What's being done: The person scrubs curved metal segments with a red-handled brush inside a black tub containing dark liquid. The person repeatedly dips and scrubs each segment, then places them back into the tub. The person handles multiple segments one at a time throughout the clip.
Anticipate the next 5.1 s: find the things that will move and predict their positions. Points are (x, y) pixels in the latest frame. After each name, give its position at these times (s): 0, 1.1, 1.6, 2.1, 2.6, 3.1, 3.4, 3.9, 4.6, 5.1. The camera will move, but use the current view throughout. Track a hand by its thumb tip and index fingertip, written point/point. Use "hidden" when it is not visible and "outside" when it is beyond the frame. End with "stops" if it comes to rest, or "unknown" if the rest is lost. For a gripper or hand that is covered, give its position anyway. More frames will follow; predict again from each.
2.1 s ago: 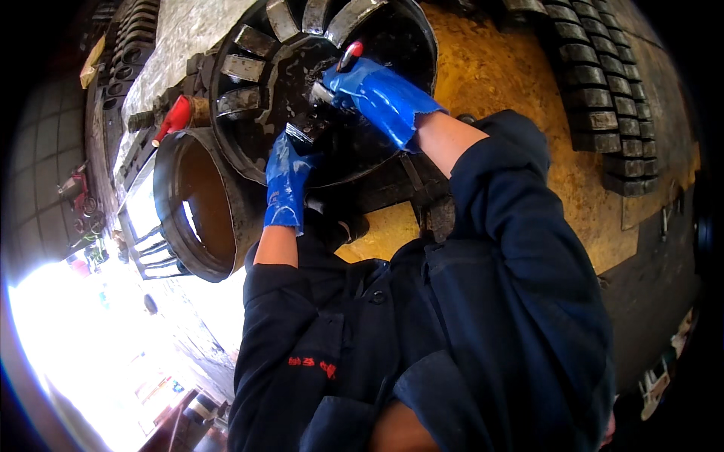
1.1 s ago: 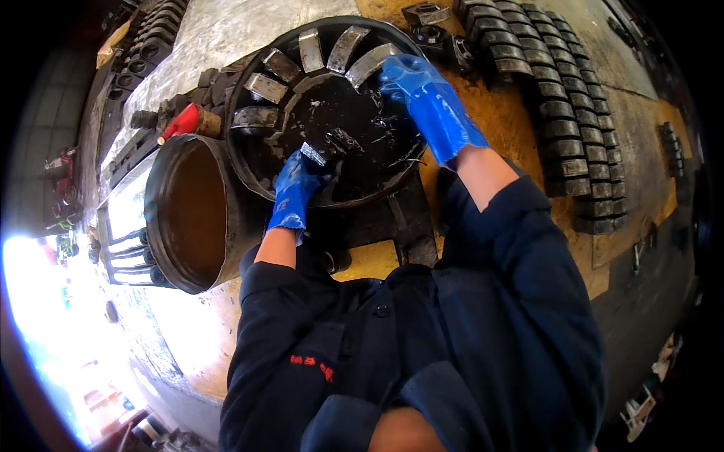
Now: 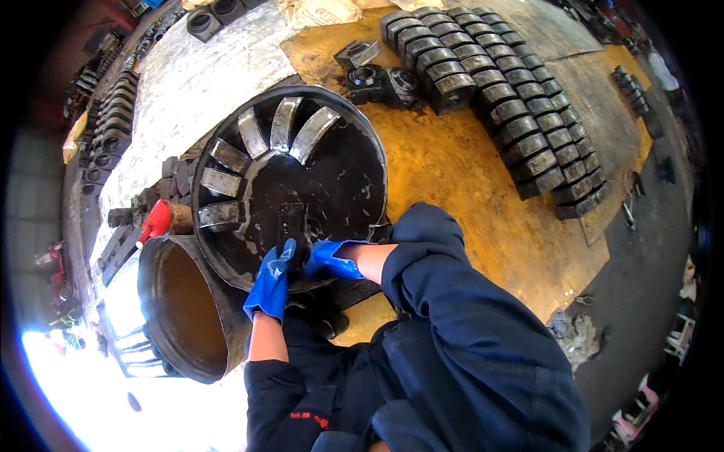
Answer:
curved metal segment: (292, 235) (286, 242) (317, 255) (330, 266) (348, 240) (328, 260) (332, 256) (338, 239) (346, 233) (346, 228)
left hand: (292, 246)/(283, 246) (266, 218)/(271, 213) (278, 228)/(293, 223) (286, 253)/(303, 239) (307, 248)/(306, 244) (292, 254)/(287, 253) (293, 256)/(288, 249) (298, 251)/(291, 246) (299, 246)/(293, 240) (296, 242)/(294, 238)
right hand: (307, 275)/(305, 271) (269, 247)/(291, 241) (303, 249)/(318, 241) (310, 268)/(326, 236) (334, 246)/(331, 209) (317, 263)/(321, 240) (318, 257)/(324, 234) (333, 238)/(334, 214) (343, 235)/(347, 209) (350, 235)/(355, 209)

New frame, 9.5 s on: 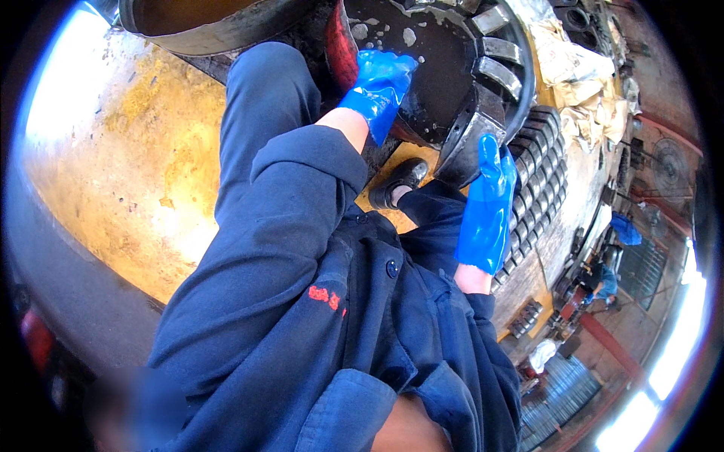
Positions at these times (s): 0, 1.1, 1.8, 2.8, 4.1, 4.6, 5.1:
curved metal segment: hidden hidden hidden hidden (426, 104) (474, 94) (525, 175)
left hand: (404, 71)/(409, 66) (402, 69)/(407, 64) (403, 71)/(410, 64) (402, 69)/(408, 63) (448, 84)/(450, 100) (536, 87)/(514, 86) (519, 148)/(511, 134)

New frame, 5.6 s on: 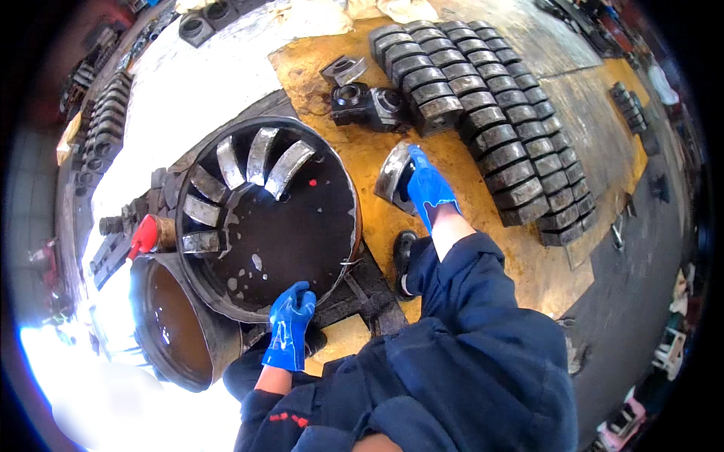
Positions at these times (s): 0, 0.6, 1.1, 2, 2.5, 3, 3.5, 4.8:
curved metal segment: (395, 176) (353, 143) hidden hidden hidden hidden hidden hidden
curved metal segment: (288, 168) (288, 168) (288, 168) (295, 163) (293, 175) (263, 252) (262, 275) (262, 275)
bent metal wire: (351, 263) (351, 263) (351, 263) (351, 263) (351, 263) hidden hidden (296, 243)
left hand: (309, 292)/(305, 284) (316, 295)/(305, 279) (311, 280)/(305, 272) (261, 281)/(252, 272) (259, 285)/(250, 274) (259, 283)/(251, 274) (262, 282)/(255, 272) (248, 253)/(267, 246)
right hand: (418, 144)/(402, 152) (397, 91)/(390, 94) (314, 215)/(312, 210) (304, 160)/(303, 163) (303, 172)/(300, 166) (275, 242)/(281, 236) (297, 261)/(304, 241) (327, 219)/(325, 218)

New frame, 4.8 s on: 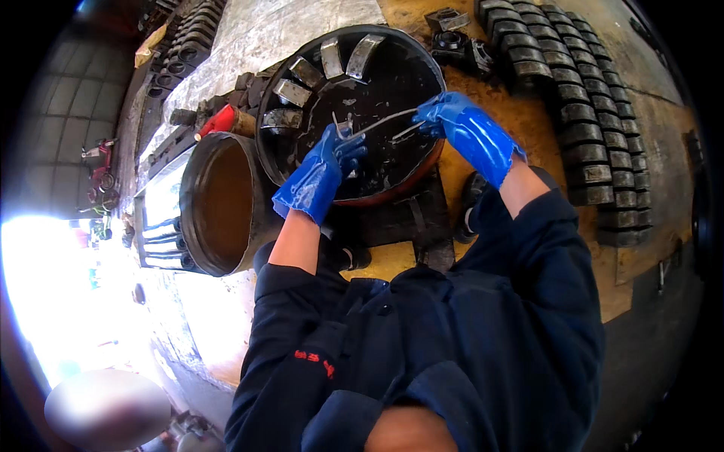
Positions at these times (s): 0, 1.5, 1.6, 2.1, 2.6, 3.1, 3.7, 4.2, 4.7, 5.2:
curved metal segment: (344, 138) (327, 140) (322, 141) (317, 144) (312, 146) (313, 146) (315, 144) (310, 148) stops
bent metal wire: (387, 120) (359, 143) (361, 145) (370, 149) (366, 148) (362, 151) (381, 163) (365, 162) (387, 173) (402, 179)
left hand: (334, 126)/(352, 130) (339, 159)/(317, 153) (331, 160)/(310, 157) stops
right hand: (419, 110)/(417, 112) (376, 149)/(378, 149) (379, 152)/(381, 152) (389, 157)/(394, 158) (388, 154)/(393, 154) (383, 159)/(388, 158) (397, 167)/(404, 167) (388, 167)/(392, 166) (411, 166)/(416, 163) (420, 183)/(411, 163)

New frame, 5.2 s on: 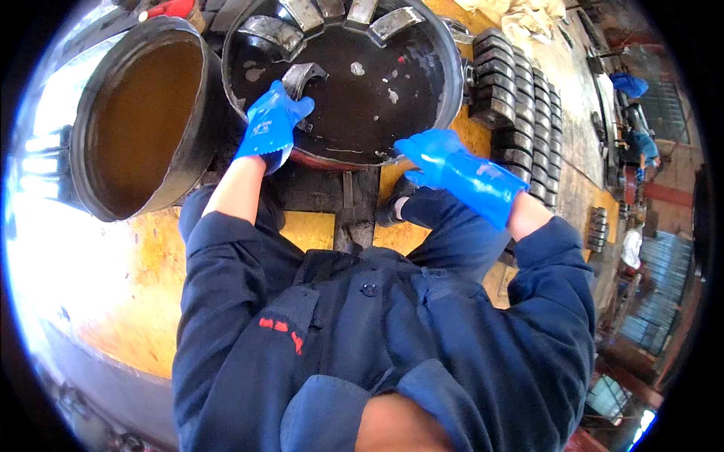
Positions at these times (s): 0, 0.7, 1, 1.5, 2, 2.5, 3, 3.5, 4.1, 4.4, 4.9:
red-handled brush: (400, 60) (383, 71) (380, 72) (331, 80) (330, 75) (378, 96) (344, 87) (348, 116) (340, 81) (326, 118) (357, 83)
left hand: (311, 103)/(283, 89) (310, 101)/(273, 90) (307, 100)/(277, 92) (304, 108)/(278, 88) (305, 108)/(277, 88) (311, 101)/(275, 86) (288, 75)/(281, 91) (289, 79)/(282, 84) (282, 86)/(283, 80) (288, 78)/(288, 78) (290, 83)/(282, 85)
right hand: (406, 169)/(401, 146) (378, 83)/(387, 80) (382, 56)/(380, 63) (315, 84)/(313, 87) (321, 65)/(319, 74) (377, 83)/(370, 89) (344, 70)/(332, 75) (343, 111)/(346, 120) (340, 68)/(331, 69) (318, 111)/(312, 119) (355, 85)/(354, 96)

